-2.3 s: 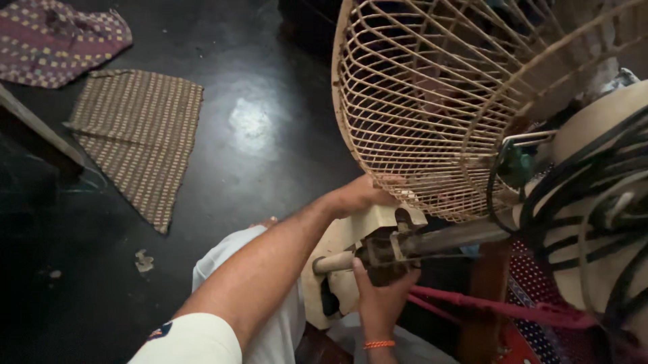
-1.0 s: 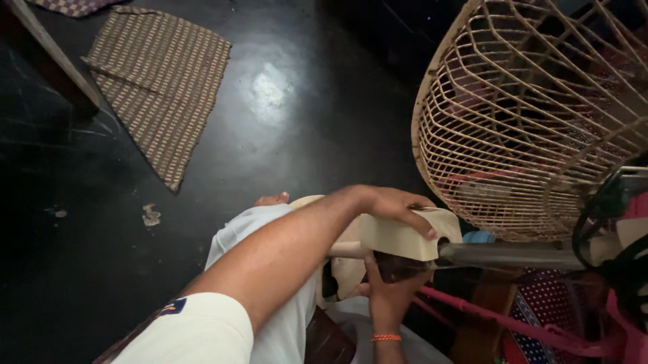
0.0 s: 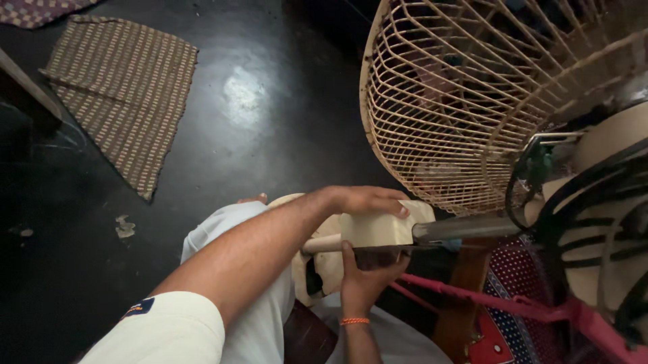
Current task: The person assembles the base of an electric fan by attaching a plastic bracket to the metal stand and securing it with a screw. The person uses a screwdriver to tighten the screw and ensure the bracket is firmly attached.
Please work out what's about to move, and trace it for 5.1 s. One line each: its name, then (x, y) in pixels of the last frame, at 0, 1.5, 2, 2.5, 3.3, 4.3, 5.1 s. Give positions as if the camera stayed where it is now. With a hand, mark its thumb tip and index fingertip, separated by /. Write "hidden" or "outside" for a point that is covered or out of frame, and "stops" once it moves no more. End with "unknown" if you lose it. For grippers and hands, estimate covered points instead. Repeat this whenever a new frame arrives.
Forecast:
cream pedestal fan: (537, 167) (521, 163) (521, 175) (523, 169) (505, 163) (512, 166) (513, 172)
dark perforated back plate: (379, 257) (390, 251) stops
left hand: (403, 212)/(409, 206) (381, 254)/(384, 195) (384, 257)/(390, 203) (382, 255)/(387, 201) (385, 254)/(382, 199) (384, 255)/(384, 200) (388, 257)/(386, 206)
right hand: (344, 245)/(402, 245) (363, 268)/(387, 259) (387, 257)/(366, 265) (387, 258)/(371, 263) (384, 255)/(369, 259) (381, 258)/(380, 266) (390, 260)/(379, 264)

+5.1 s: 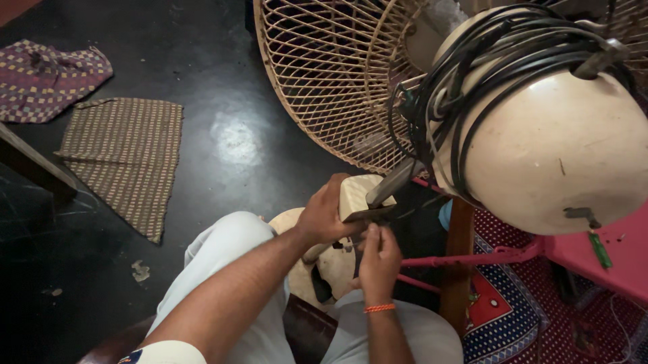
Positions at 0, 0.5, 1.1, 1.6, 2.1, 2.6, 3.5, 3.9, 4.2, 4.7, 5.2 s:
cream pedestal fan: (446, 111) (443, 109) (443, 107) (442, 107) (447, 106) (447, 107) (442, 112) (432, 114) (428, 114) (427, 111) (430, 107)
left hand: (365, 221)/(351, 177) (364, 222)/(350, 176) (363, 219)/(349, 174) (364, 221)/(351, 175) (366, 220)/(352, 176) (367, 220)/(353, 176) (367, 224)/(355, 179) (366, 225)/(352, 178) (360, 237)/(352, 176) (363, 228)/(353, 181) (358, 226)/(351, 178)
right hand: (372, 225)/(365, 233) (368, 225)/(361, 234) (366, 226)/(362, 236) (367, 226)/(362, 236) (362, 232)/(368, 236) (360, 231)/(367, 240) (386, 236)/(377, 238) (359, 235)/(356, 234) (361, 236)/(360, 243) (359, 232)/(354, 234) (350, 240)/(342, 240)

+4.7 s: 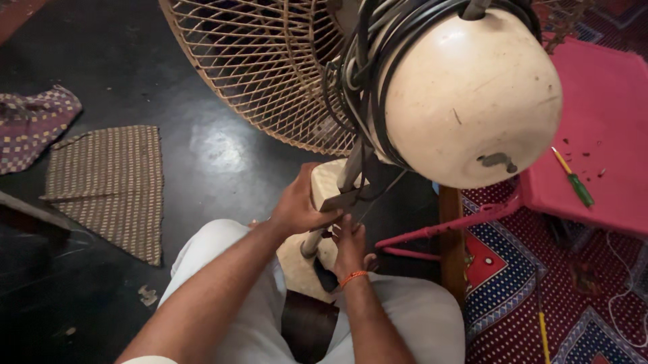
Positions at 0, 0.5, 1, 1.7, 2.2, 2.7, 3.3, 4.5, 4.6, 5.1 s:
right hand: (348, 216)/(345, 219) (341, 226)/(333, 227) (327, 225)/(331, 228) (330, 225)/(323, 231) (330, 228)/(328, 231) (326, 228)/(328, 234) (327, 228)/(328, 231) stops

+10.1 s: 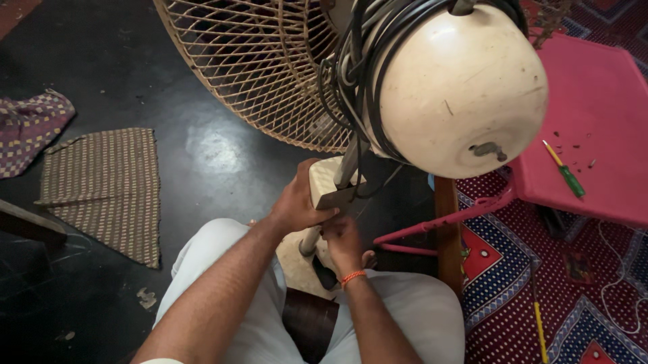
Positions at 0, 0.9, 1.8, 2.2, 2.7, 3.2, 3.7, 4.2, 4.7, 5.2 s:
cream pedestal fan: (375, 77) (373, 75) (380, 82) (388, 83) (403, 83) (413, 80) (421, 76) (428, 77) (429, 76) (446, 69)
cream plastic switch housing: (326, 183) (328, 182) (333, 182) (331, 181) (331, 179) (329, 180) (321, 173) (317, 168) (312, 159) (290, 142)
left hand: (334, 210)/(318, 158) (340, 211)/(322, 160) (335, 214)/(336, 160) (330, 212)/(333, 160) (334, 215)/(325, 155) (327, 185)/(326, 158) (320, 165)/(320, 154) (320, 165)/(315, 149) (323, 177)/(304, 133) (311, 161)/(282, 127)
right hand: (328, 221)/(328, 222) (387, 221)/(382, 225) (544, 173)/(547, 176) (359, 222)/(342, 219) (356, 217)/(342, 212) (359, 212)/(344, 206) (361, 210)/(343, 209) (359, 209)/(344, 209) (368, 203)/(342, 198) (373, 195)/(347, 192)

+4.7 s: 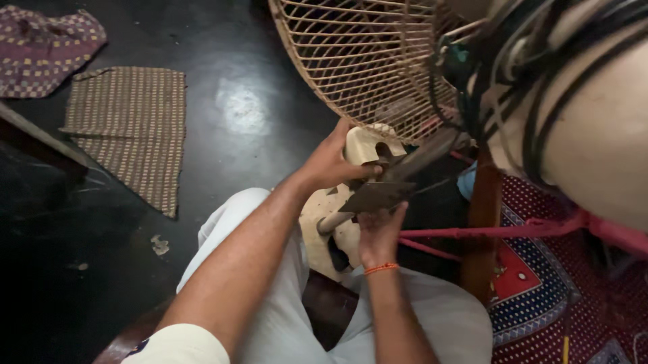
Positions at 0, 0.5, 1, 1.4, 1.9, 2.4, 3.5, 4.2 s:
cream pedestal fan: (511, 81) (526, 76) (511, 69) (453, 68) (442, 65) (527, 66) (506, 88) (435, 78)
cream plastic switch housing: (369, 149) (348, 125) (336, 130) (344, 137) (339, 132) (338, 124) (337, 120) (330, 128)
dark perforated back plate: (376, 197) (382, 193) (378, 194) (372, 191) (382, 191) (384, 195) (370, 198) (364, 182)
left hand: (378, 171)/(364, 118) (367, 150)/(340, 106) (360, 152)/(326, 114) (357, 162)/(333, 120) (356, 154)/(323, 121) (360, 148)/(323, 110) (363, 140)/(327, 105) (351, 140)/(313, 115)
right hand: (408, 204)/(377, 193) (414, 197)/(384, 187) (342, 207)/(398, 198) (343, 201)/(400, 190) (357, 204)/(410, 181) (372, 204)/(391, 172) (342, 208)/(380, 184) (346, 215)/(388, 197)

